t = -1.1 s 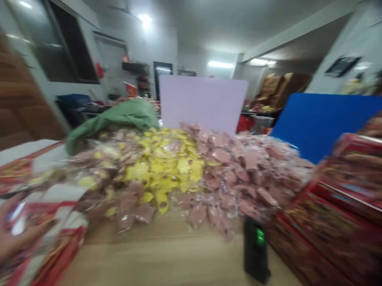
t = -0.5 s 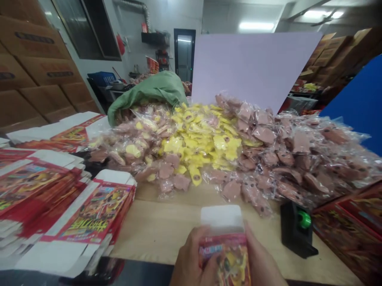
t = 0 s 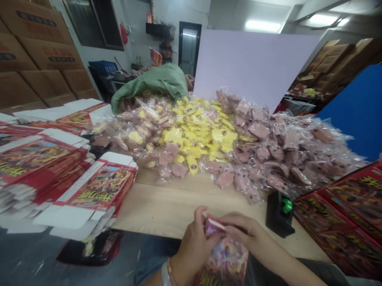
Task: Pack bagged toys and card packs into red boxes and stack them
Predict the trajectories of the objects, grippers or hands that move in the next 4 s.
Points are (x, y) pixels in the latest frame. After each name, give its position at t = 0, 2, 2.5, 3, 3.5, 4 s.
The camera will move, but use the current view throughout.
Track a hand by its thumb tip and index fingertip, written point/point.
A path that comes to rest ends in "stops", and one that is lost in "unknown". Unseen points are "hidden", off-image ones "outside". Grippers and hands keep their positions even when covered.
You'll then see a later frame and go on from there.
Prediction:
red printed box: (226, 254) (228, 193) hidden hidden hidden hidden
left hand: (220, 234)/(208, 211) (221, 200)/(225, 180) (87, 149)/(92, 146) (56, 117)/(64, 118) (71, 143)/(76, 136) (68, 144)/(75, 136)

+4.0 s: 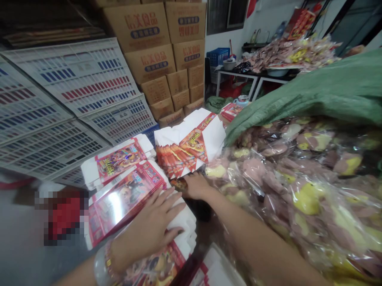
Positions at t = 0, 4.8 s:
left hand: (178, 227)/(187, 207) (228, 183)/(222, 178)

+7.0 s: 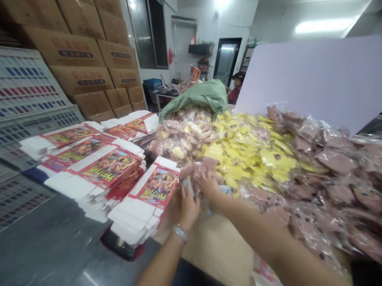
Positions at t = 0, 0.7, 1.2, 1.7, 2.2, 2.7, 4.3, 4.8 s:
green card stack with orange picture: (201, 208) (201, 208) (212, 210) (235, 255) (233, 246) outside outside (264, 267)
green card stack with sword picture: (226, 191) (226, 191) (251, 208) (261, 219) stops
left hand: (197, 199)/(191, 183) (193, 195)/(193, 181) (216, 221)/(215, 210) unknown
right hand: (201, 187)/(195, 176) (214, 185)/(216, 171) (246, 207)/(250, 194) (253, 283)/(237, 273) outside (307, 267)/(285, 274) unknown

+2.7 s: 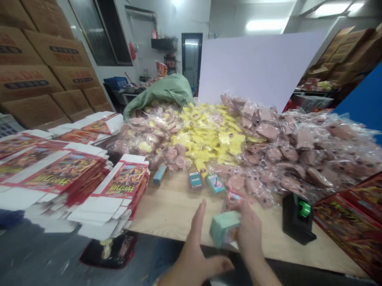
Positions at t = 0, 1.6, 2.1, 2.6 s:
green card stack with orange picture: (226, 228) (223, 238) (208, 211) (233, 256)
left hand: (225, 241)/(211, 205) (219, 216)/(221, 227) (197, 188)/(200, 178) (205, 189)/(211, 188)

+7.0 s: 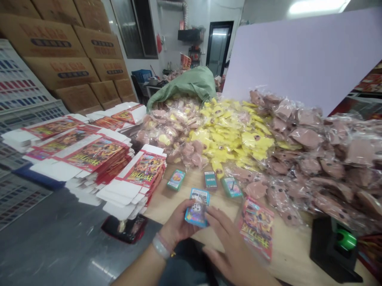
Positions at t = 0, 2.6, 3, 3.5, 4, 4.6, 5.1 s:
blue card stack: (198, 207) (242, 227) (229, 232) outside (232, 253) (223, 269) hidden
left hand: (198, 201)/(208, 207) (234, 212)/(226, 205) (222, 206)/(222, 214) (238, 245)/(232, 260) (243, 257)/(248, 235) (224, 199)/(221, 189) (220, 198)/(228, 199)
right hand: (207, 239)/(204, 214) (262, 216)/(253, 216) (244, 220)/(237, 225) unknown

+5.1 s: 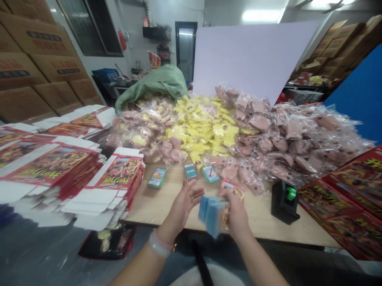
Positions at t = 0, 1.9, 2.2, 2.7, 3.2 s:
teal card stack with pink edges: (190, 172) (190, 172) (189, 171) (184, 190) (185, 228)

